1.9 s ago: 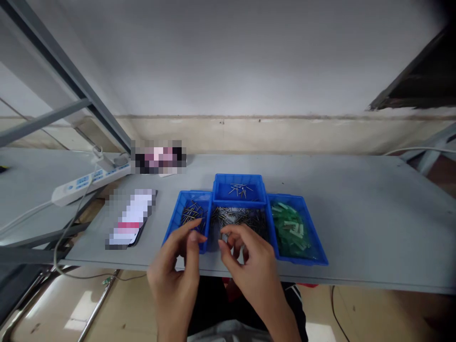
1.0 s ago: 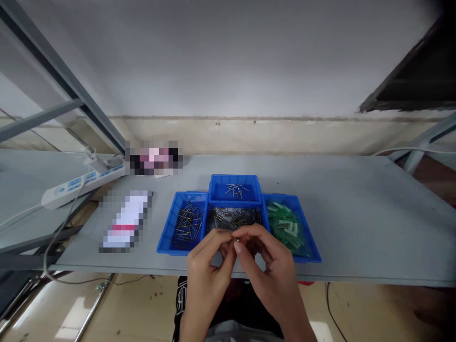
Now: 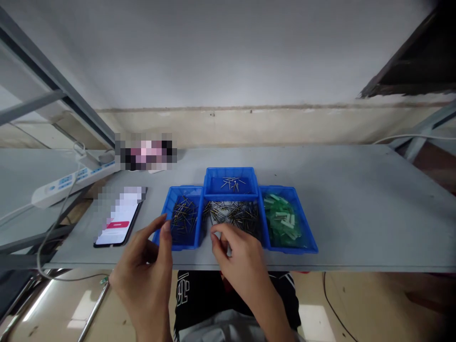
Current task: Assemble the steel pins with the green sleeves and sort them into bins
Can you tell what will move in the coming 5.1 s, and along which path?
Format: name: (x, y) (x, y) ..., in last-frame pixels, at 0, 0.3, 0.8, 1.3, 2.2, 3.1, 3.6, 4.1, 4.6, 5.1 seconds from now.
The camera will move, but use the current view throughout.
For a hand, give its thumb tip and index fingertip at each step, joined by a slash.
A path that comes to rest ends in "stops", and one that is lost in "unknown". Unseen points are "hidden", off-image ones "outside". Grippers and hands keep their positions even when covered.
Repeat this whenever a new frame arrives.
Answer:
thin steel pin: hidden hidden (233, 239) (240, 246) hidden hidden hidden hidden hidden hidden
thin steel pin: hidden hidden hidden hidden hidden hidden (210, 212) (213, 221) (238, 236) (238, 229)
left hand: (170, 223)/(163, 217) (150, 228)/(156, 227) (215, 240)/(224, 226) (238, 244)/(246, 248) (171, 226)/(168, 218) (155, 233)/(165, 232) (149, 232)/(164, 237) (153, 236)/(166, 237) (229, 242)/(244, 236) (228, 240)/(237, 234)
right hand: (216, 238)/(209, 236) (209, 242)/(203, 233) (232, 243)/(234, 235) (242, 246)/(240, 246) (222, 239)/(215, 236) (210, 217)/(206, 207) (211, 216)/(206, 213) (212, 221)/(209, 219) (240, 239)/(238, 238) (248, 222)/(240, 232)

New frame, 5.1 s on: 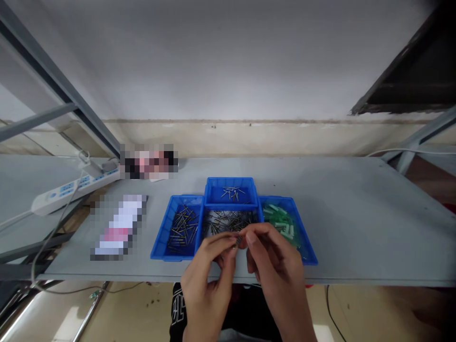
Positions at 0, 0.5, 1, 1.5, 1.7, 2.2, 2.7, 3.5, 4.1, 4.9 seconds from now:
thin steel pin: (239, 239) (239, 240) (233, 236) (233, 236) (211, 229) (183, 228) (183, 234) hidden hidden hidden
thin steel pin: hidden hidden hidden hidden hidden hidden (216, 234) (231, 252) (244, 255) (237, 235)
left hand: (228, 251)/(237, 245) (231, 246)/(241, 240) (223, 244)/(230, 240) (226, 242)/(235, 238) (204, 236)/(207, 231) (180, 234)/(183, 230) (178, 237)/(184, 236) (222, 253)/(232, 248) (233, 253)/(242, 255) (231, 243)/(238, 243)
right hand: (248, 233)/(241, 243) (247, 242)/(238, 246) (235, 241)/(229, 233) (235, 236)/(225, 230) (225, 240)/(219, 233) (217, 244)/(213, 228) (220, 237)/(217, 236) (237, 254)/(233, 261) (243, 253)/(241, 259) (263, 240)/(249, 233)

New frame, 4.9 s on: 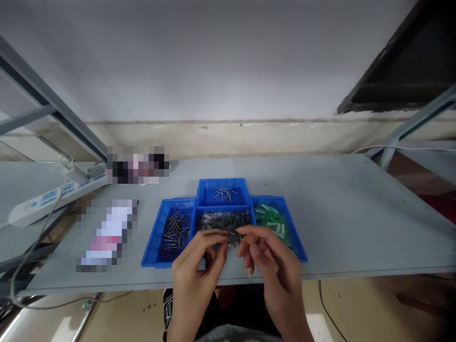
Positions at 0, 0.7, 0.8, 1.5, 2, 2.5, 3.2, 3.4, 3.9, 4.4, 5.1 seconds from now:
thin steel pin: hidden hidden hidden hidden hidden (204, 230) (210, 236) (232, 257) (304, 333) (275, 299) (212, 241)
left hand: (223, 246)/(229, 246) (148, 241)/(144, 238) (139, 239)/(127, 232) (155, 233)/(155, 227) (154, 233)/(154, 226) (132, 242)/(135, 236) (116, 272)/(123, 265) (183, 271)/(195, 266) outside (267, 299)/(278, 306) (204, 241)/(208, 247)
right hand: (253, 242)/(240, 236) (210, 246)/(202, 242) (208, 244)/(201, 237) (204, 239)/(198, 230) (205, 236)/(197, 222) (209, 235)/(203, 231) (211, 237)/(208, 242) (234, 260)/(229, 268) (321, 336)/outside (288, 304)/(272, 288) (215, 247)/(212, 239)

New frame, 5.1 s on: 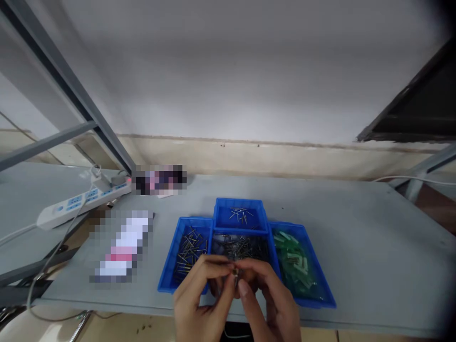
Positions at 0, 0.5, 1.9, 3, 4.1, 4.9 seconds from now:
thin steel pin: (236, 273) (248, 292) (251, 274) (188, 255) hidden hidden
thin steel pin: hidden hidden hidden (227, 256) (248, 284) (242, 282)
left hand: (228, 272)/(233, 281) (240, 292)/(254, 298) (240, 278)/(250, 279) (185, 260)/(186, 255) (243, 285)/(251, 288) (238, 281)/(243, 292)
right hand: (240, 280)/(234, 270) (254, 301)/(248, 282) (261, 283)/(252, 269) (231, 263)/(227, 263) (251, 289)/(247, 288) (244, 286)/(235, 282)

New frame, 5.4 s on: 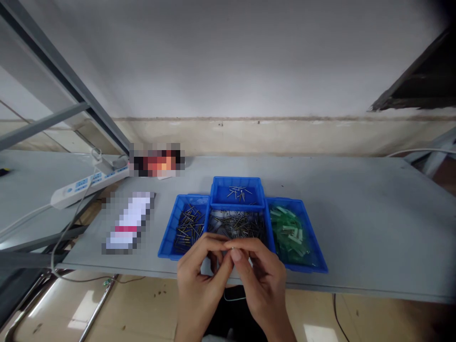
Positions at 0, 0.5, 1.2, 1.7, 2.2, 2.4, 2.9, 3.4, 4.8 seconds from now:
thin steel pin: (232, 249) (237, 251) (237, 250) (239, 249) (239, 259) (241, 263) (232, 259) (237, 255) (242, 254)
left hand: (230, 247)/(232, 257) (232, 251)/(236, 261) (233, 250)/(242, 253) (237, 248)/(243, 256) (238, 254)/(239, 266) (237, 257)/(243, 269) (229, 258)/(238, 259) (234, 252)/(238, 263) (235, 255)/(240, 263)
right hand: (234, 250)/(224, 248) (240, 250)/(230, 253) (240, 252)/(232, 253) (239, 251)/(235, 250) (239, 260)/(231, 255) (244, 264)/(233, 259) (232, 260)/(228, 260) (238, 256)/(229, 256) (243, 255)/(234, 248)

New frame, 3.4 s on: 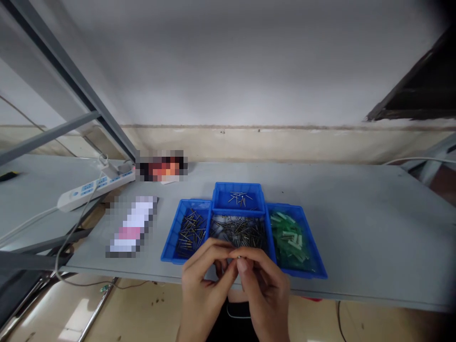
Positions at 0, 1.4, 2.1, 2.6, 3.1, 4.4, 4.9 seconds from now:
thin steel pin: (238, 257) (242, 257) (241, 254) (242, 254) (222, 243) hidden hidden
thin steel pin: hidden hidden hidden hidden hidden (219, 242) (225, 252)
left hand: (235, 255)/(239, 266) (235, 258)/(240, 266) (237, 255)/(243, 262) (237, 255)/(241, 262) (218, 248)/(221, 246) (167, 242)/(172, 242) (200, 251)/(207, 246)
right hand: (238, 258)/(230, 259) (244, 258)/(235, 251) (241, 255)/(233, 256) (247, 255)/(233, 246) (239, 258)/(228, 246) (220, 247)/(217, 244) (226, 256)/(227, 251)

